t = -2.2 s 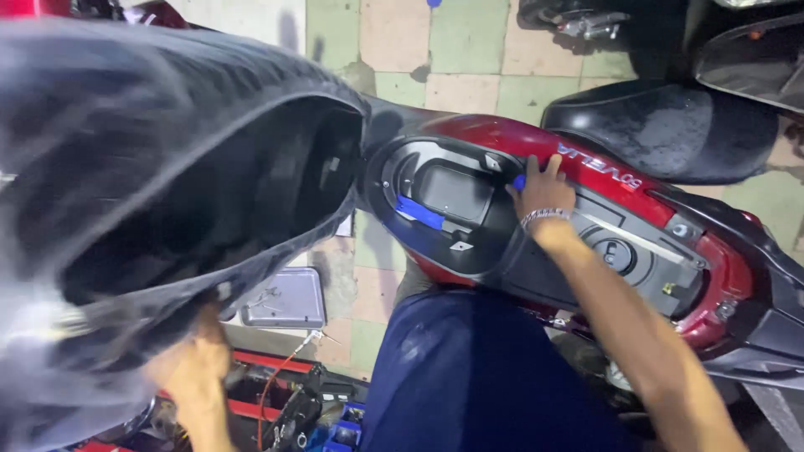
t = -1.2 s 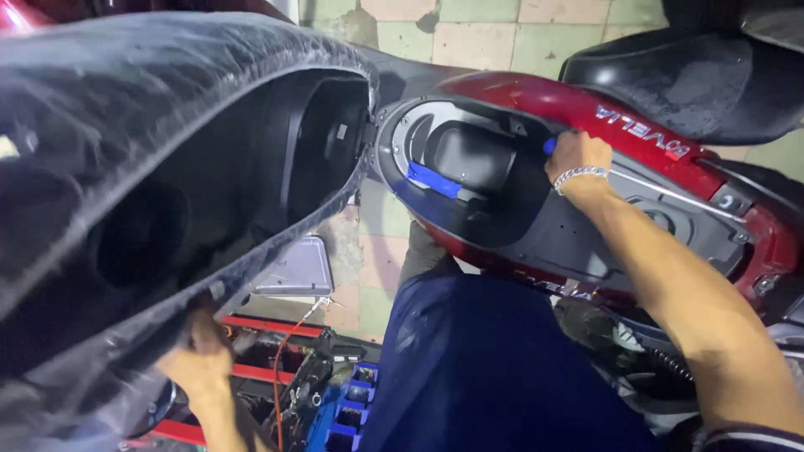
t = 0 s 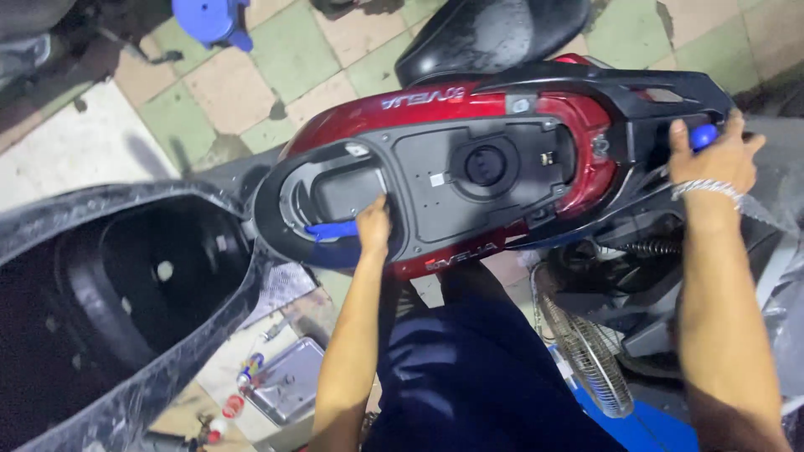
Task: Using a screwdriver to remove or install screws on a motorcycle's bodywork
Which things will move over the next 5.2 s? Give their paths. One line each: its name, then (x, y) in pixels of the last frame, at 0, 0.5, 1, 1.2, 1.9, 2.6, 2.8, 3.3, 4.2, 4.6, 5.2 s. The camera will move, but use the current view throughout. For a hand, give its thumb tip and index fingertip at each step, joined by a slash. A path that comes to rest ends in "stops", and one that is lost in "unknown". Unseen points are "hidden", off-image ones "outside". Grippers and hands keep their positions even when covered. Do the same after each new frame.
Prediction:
long blue-handled screwdriver: (688, 146) (709, 155) (579, 215) (430, 224) (344, 229) (335, 219) (337, 219) (338, 221) (332, 221) (331, 222) (340, 223)
left hand: (380, 196)/(384, 216) (377, 188)/(383, 188) (344, 239)/(346, 244) (316, 242)/(320, 246) (306, 233)/(310, 235) (314, 233)/(315, 240) (304, 211)/(305, 219) (295, 218)/(302, 218) (301, 226)/(303, 214) (299, 211)/(297, 204) (294, 214)/(293, 206)
right hand: (667, 128)/(720, 118) (686, 135)/(708, 152) (609, 189)/(584, 174) (437, 235)/(434, 222) (345, 243)/(352, 234) (337, 232)/(337, 224) (338, 232)/(340, 225) (338, 236)/(343, 225) (333, 234)/(339, 225) (333, 234)/(340, 219) (345, 235)/(351, 222)

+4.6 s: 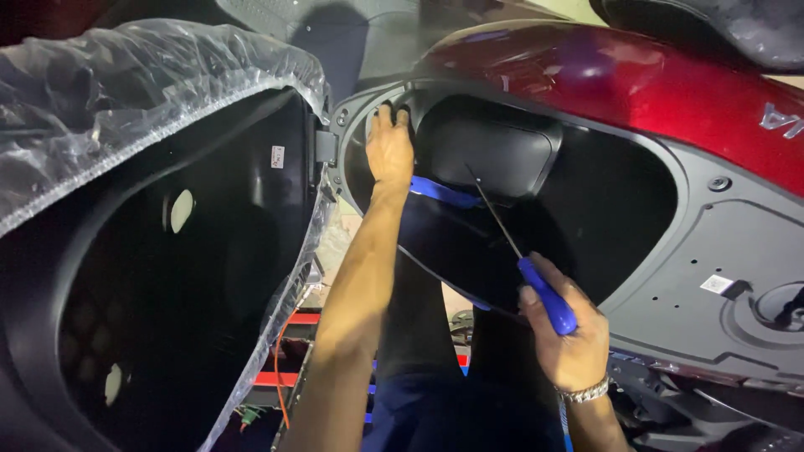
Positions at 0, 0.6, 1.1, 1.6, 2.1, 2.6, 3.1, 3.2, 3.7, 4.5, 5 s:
long blue-handled screwdriver: (521, 257) (530, 263) (496, 260) (463, 238) (424, 178) (409, 171) (388, 164) (384, 166) (351, 158) (365, 156) (367, 160)
small silver screw: hidden hidden (409, 152) (401, 142) (396, 111) (396, 111) (398, 107) (398, 106) (400, 101) (415, 105) (414, 108)
left hand: (400, 127)/(401, 112) (401, 137)/(403, 122) (399, 146)/(410, 146) (391, 138)/(399, 139) (389, 100)/(400, 107) (390, 133)/(400, 139) (378, 151)/(390, 160) (371, 163)/(383, 171) (351, 192)/(318, 190) (380, 211)/(357, 181) (381, 205)/(357, 191)
right hand: (527, 292)/(536, 257) (541, 300)/(548, 269) (519, 295)/(518, 270) (480, 270)/(484, 250) (430, 210)/(437, 193) (412, 210)/(420, 190) (383, 209)/(392, 190) (370, 206)/(382, 197) (336, 141)/(333, 149) (349, 134)/(347, 146) (347, 138)/(340, 142)

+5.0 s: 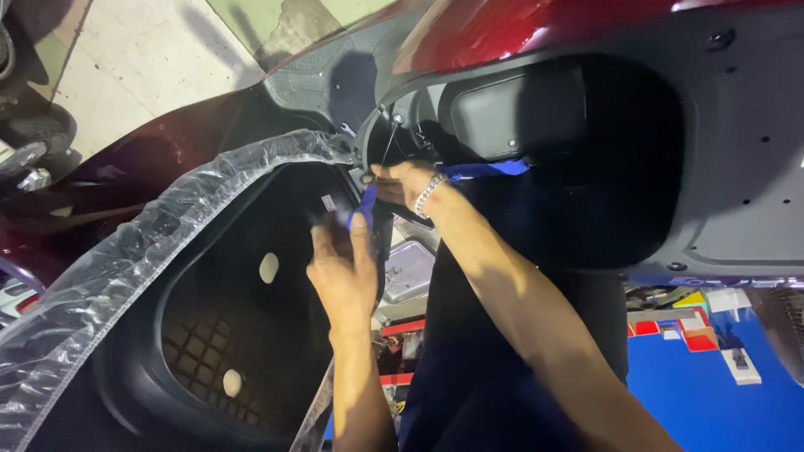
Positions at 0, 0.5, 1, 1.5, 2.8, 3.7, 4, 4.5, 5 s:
long blue-handled screwdriver: (372, 183) (369, 183) (365, 191) (360, 177) (373, 185) (367, 183) (385, 191) (378, 169) (377, 167)
left hand: (363, 223)/(348, 218) (360, 219)/(340, 226) (357, 197)/(342, 204) (341, 170)/(333, 177) (371, 208)/(353, 174) (359, 191)/(354, 190) (385, 216)/(375, 207) (367, 198)/(361, 191) (360, 189)/(355, 197)
right hand: (365, 168)/(368, 173) (365, 172)/(370, 176) (397, 200)/(401, 205) (444, 207)/(444, 203) (445, 206)/(443, 202) (448, 203)/(444, 200) (446, 203)/(442, 200) (447, 200)/(444, 197) (456, 195)/(452, 192)

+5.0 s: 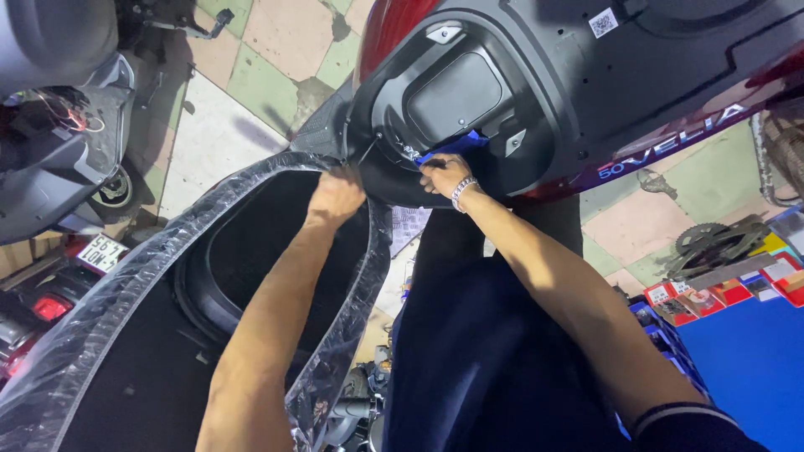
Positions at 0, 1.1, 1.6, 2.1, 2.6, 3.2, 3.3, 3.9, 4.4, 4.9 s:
long blue-handled screwdriver: (358, 163) (350, 170) (354, 170) (352, 171) (351, 170) (362, 169) (358, 166) (358, 165) (343, 174) (335, 172)
left hand: (348, 182)/(348, 190) (339, 174)/(339, 179) (347, 178)/(349, 180) (354, 187)/(351, 188) (342, 181)/(343, 181) (356, 188)/(354, 191) (362, 188)/(353, 187) (352, 183)/(351, 179) (338, 187)/(333, 180) (333, 184)/(326, 171)
right hand: (422, 168)/(420, 168) (423, 164)/(425, 165) (425, 164)/(425, 166) (426, 163)/(427, 166) (431, 164)/(427, 169) (430, 168)/(428, 169) (429, 170)/(428, 171) (431, 165)/(428, 173) (406, 176)/(404, 173) (336, 178)/(342, 178)

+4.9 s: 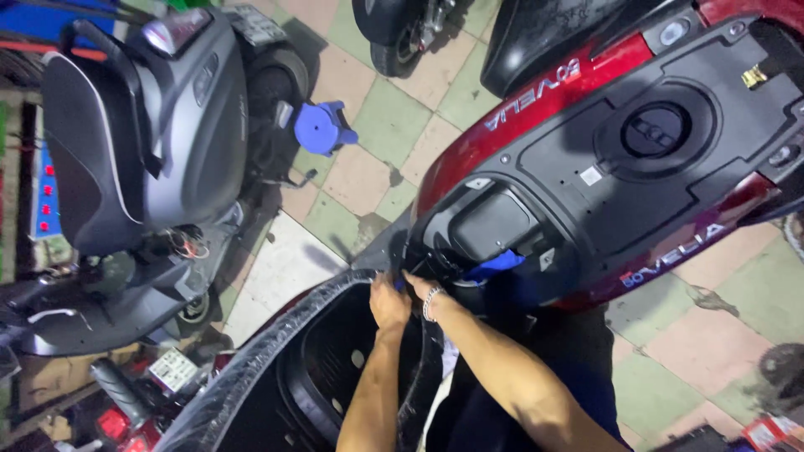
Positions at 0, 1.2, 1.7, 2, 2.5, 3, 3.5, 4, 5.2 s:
long blue-handled screwdriver: (400, 277) (416, 279) (408, 281) (416, 288) (488, 306) (521, 267) (518, 260) (523, 260) (520, 266)
left hand: (400, 286)/(394, 275) (416, 299)/(412, 300) (407, 284)/(401, 288) (411, 301)/(411, 306) (499, 308)/(488, 304) (453, 284)/(449, 280) (454, 258)/(452, 267) (468, 271)/(462, 271) (451, 275)/(459, 273)
right hand: (400, 283)/(404, 284) (435, 279)/(430, 284) (436, 271)/(430, 279) (442, 279)/(435, 284) (488, 306)/(490, 302) (539, 286)/(536, 267) (533, 277)/(527, 256) stops

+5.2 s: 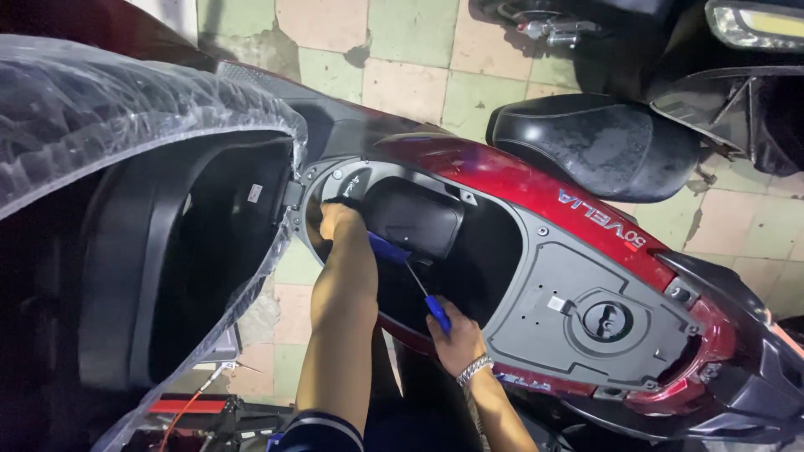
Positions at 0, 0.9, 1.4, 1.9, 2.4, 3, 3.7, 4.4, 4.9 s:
long blue-handled screwdriver: (426, 295) (430, 299) (431, 297) (439, 321) (419, 381) (411, 443) (401, 383) (410, 361) (343, 292)
small silver screw: hidden hidden hidden hidden hidden (382, 286) (389, 257) (395, 231) (334, 205)
left hand: (328, 213)/(332, 216) (336, 224)/(336, 203) (327, 202)/(335, 226) (337, 229)/(352, 237) (364, 237)/(362, 235) (387, 280)/(391, 275) (392, 248)/(392, 244) (400, 228)/(398, 229) (345, 196)/(335, 201)
right hand: (431, 318)/(436, 297) (433, 318)/(438, 296) (433, 317)/(439, 297) (440, 343)/(443, 333) (418, 410)/(414, 398) outside/(405, 451) (395, 413)/(391, 406) (408, 391)/(405, 378) (334, 314)/(337, 299)

